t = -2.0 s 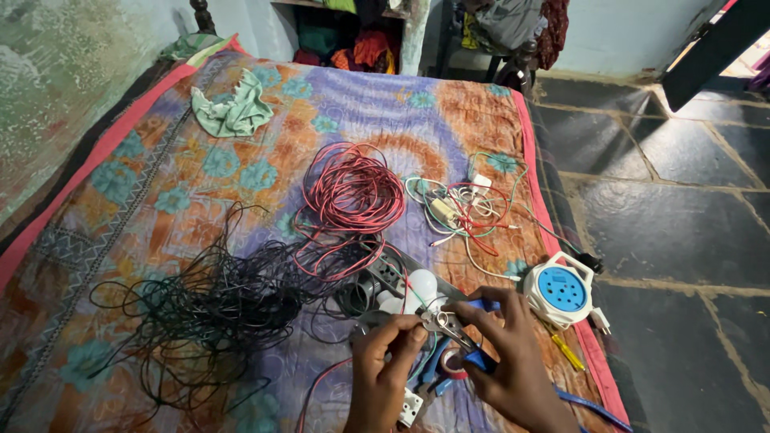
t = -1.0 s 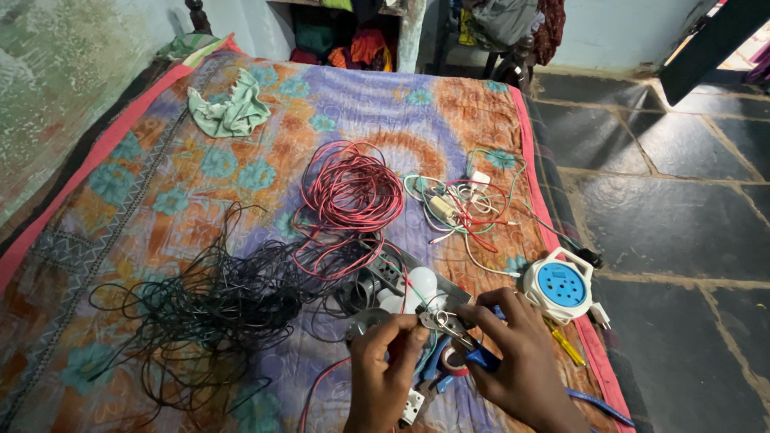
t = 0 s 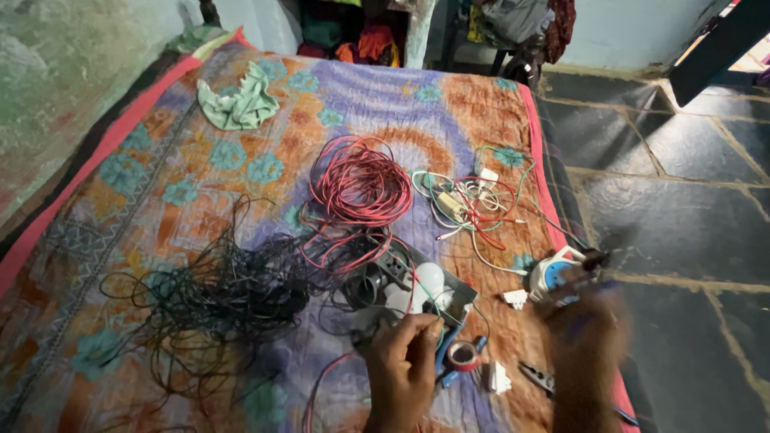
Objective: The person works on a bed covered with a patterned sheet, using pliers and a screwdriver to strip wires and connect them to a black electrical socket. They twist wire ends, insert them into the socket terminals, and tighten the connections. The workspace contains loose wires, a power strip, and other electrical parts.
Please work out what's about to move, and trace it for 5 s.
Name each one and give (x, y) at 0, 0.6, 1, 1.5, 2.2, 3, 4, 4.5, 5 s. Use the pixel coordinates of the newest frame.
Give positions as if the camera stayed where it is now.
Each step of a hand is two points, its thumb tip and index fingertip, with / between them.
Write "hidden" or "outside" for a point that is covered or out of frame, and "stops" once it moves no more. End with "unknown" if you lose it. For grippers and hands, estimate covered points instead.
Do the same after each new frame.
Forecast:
blue-handled wire stripper: (586, 292) (478, 334) (480, 334) (481, 336) (468, 338) (494, 323) (475, 335) (461, 340) (592, 282)
left hand: (436, 327)/(434, 327) (432, 323)/(429, 321) (433, 325)/(431, 320) (433, 326)/(432, 323) (429, 323)/(431, 319) (420, 319)/(423, 317) (432, 325)/(431, 317) (428, 323)/(430, 322) (436, 332)/(438, 331)
right hand: (522, 297)/(534, 273) (474, 361)/(467, 307) (475, 359)/(469, 305) (480, 361)/(469, 311) (451, 361)/(460, 327) (480, 341)/(484, 302) (478, 359)/(470, 317) (446, 365)/(452, 327) (598, 279)/(585, 273)

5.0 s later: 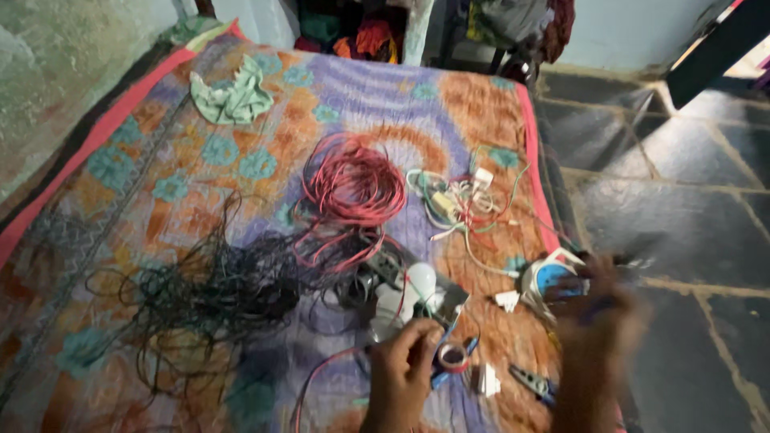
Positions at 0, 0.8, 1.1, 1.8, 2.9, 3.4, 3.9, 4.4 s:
blue-handled wire stripper: (598, 289) (489, 362) (489, 379) stops
round black bulb socket: (380, 337) (374, 337) (365, 336) (332, 350) (332, 341) (346, 340) (335, 341) (334, 343)
red and black twisted wire: (316, 368) (443, 379) (438, 375) (420, 371) (416, 376) (407, 383) (416, 388) (412, 393)
left hand: (434, 333)/(435, 332) (428, 319)/(430, 305) (422, 317)/(423, 309) (405, 315)/(408, 306) (412, 319)/(411, 313) (411, 324)/(414, 315) (415, 321)/(414, 312) (407, 316)/(404, 313)
right hand: (601, 284)/(588, 277) (480, 324)/(500, 301) (436, 309)/(417, 287) (428, 302)/(435, 311) (432, 322)/(439, 330) (444, 329)/(422, 312) (441, 327)/(439, 310) (428, 332)/(433, 308)

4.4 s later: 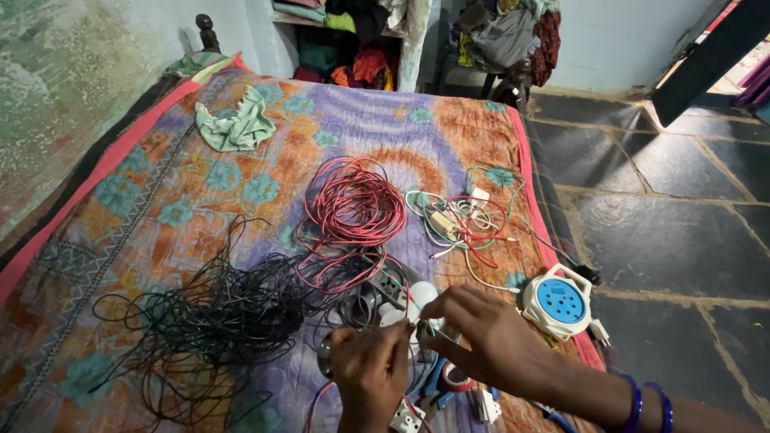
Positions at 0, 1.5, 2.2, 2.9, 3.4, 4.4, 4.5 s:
round black bulb socket: (337, 357) (342, 354) (342, 356) (366, 352) (424, 335) (522, 316) (525, 316)
red and black twisted wire: (414, 405) (415, 408) (415, 409) (426, 412) (487, 425) (591, 319) (592, 313)
left hand: (407, 329)/(405, 326) (412, 341)/(418, 330) (419, 335)/(416, 330) (429, 342)/(427, 337) (483, 336)/(483, 319) (585, 318)/(582, 315) (581, 320)/(579, 315)
right hand: (429, 344)/(432, 321) (443, 348)/(439, 327) (434, 325)/(444, 346) (454, 348)/(436, 330) (526, 338)/(525, 327) (620, 324)/(612, 313) (622, 328)/(613, 316)

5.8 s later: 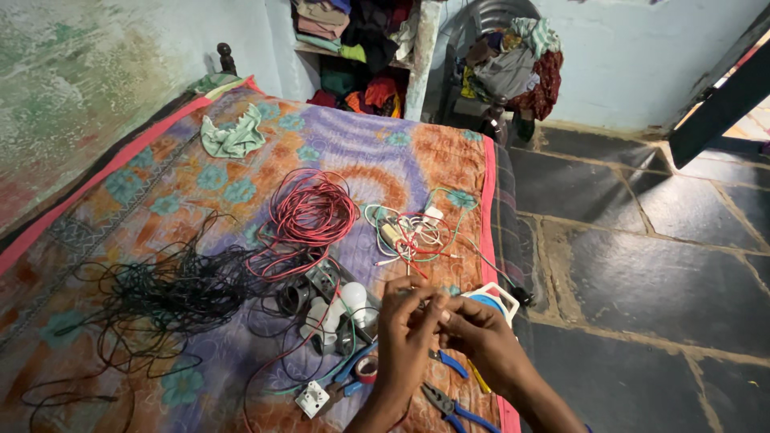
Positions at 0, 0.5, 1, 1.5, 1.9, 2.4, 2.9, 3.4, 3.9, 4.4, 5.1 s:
round black bulb socket: (403, 301) (415, 302) (416, 299) (411, 315) (416, 312) (419, 323) (411, 351) (419, 326) (420, 330) (408, 342) (397, 330)
red and black twisted wire: (438, 337) (445, 363) (455, 365) (454, 368) (453, 372) (451, 375) (468, 377) (452, 384) (454, 380) (461, 369) (449, 370)
left hand: (441, 297)/(437, 294) (381, 297)/(375, 283) (411, 312)/(411, 294) (418, 320)/(401, 288) (420, 315)/(425, 304) (415, 311)/(422, 305) (419, 314)/(419, 309) (412, 289)/(409, 289) (409, 296)/(405, 291) (412, 317)/(409, 306) (392, 300)/(389, 306)
right hand: (446, 314)/(432, 313) (468, 294)/(457, 295) (464, 310)/(457, 295) (451, 317)/(445, 310) (446, 320)/(439, 314) (442, 322)/(434, 320) (440, 319)/(435, 322) (434, 311)/(432, 302) (429, 311)/(426, 303) (429, 319)/(425, 322) (413, 309)/(409, 299)

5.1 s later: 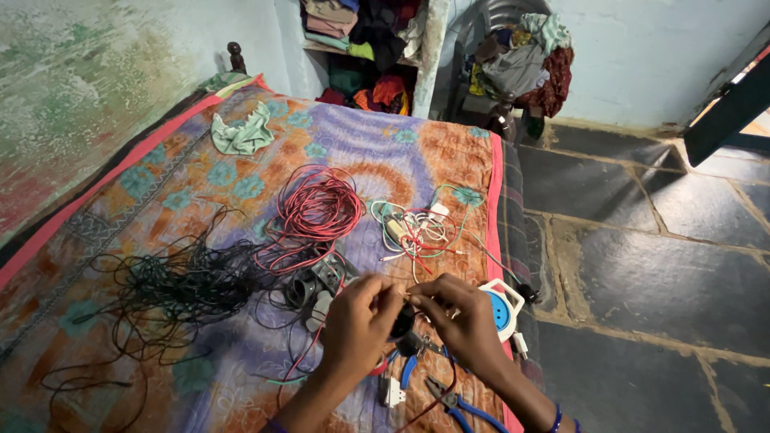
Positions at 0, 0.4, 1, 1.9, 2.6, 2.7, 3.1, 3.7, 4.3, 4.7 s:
round black bulb socket: (402, 322) (405, 328) (402, 326) (399, 305) (407, 307) (408, 308) (417, 314) (422, 317) (423, 315) (429, 313)
red and black twisted wire: (452, 363) (453, 364) (457, 377) (451, 359) (444, 371) (445, 372) (445, 390) (446, 397) stops
left hand: (397, 293)/(394, 299) (404, 309)/(403, 297) (399, 295)/(393, 317) (389, 299)/(404, 292) (388, 300)/(406, 280) (389, 299)/(411, 284) (400, 308)/(414, 300) (399, 312)/(413, 289) (400, 317)/(405, 278) (406, 316)/(418, 286)
right hand: (418, 303)/(414, 293) (421, 308)/(419, 305) (416, 313)/(414, 302) (439, 301)/(439, 290) (443, 319)/(436, 303) (444, 320)/(437, 305) (442, 345)/(434, 319) (445, 344)/(440, 319) (446, 337)/(443, 314) (450, 333)/(446, 309)

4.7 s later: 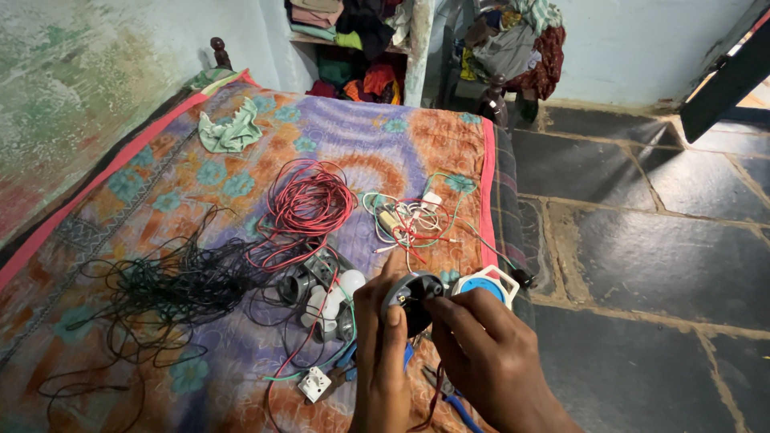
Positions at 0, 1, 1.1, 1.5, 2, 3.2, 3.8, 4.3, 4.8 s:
round black bulb socket: (414, 303) (420, 299) (419, 302) (395, 289) (406, 295) (427, 310) (412, 298) (420, 305) (413, 303)
red and black twisted wire: (437, 385) (435, 404) (433, 404) (427, 356) (427, 385) hidden (434, 386) (441, 414) (436, 409)
left hand: (389, 308)/(403, 277) (402, 312)/(412, 271) (400, 310)/(416, 273) (372, 293)/(387, 258) (387, 301)/(395, 259) (414, 318)/(433, 302) (393, 302)/(408, 274) (411, 315)/(413, 284) (403, 311)/(402, 278)
right hand: (436, 322)/(431, 299) (433, 330)/(425, 310) (430, 326)/(422, 307) (444, 302)/(446, 291) (412, 316)/(411, 282) (429, 324)/(429, 302) (427, 314)/(421, 293) (417, 330)/(418, 315) (417, 331)/(417, 311)

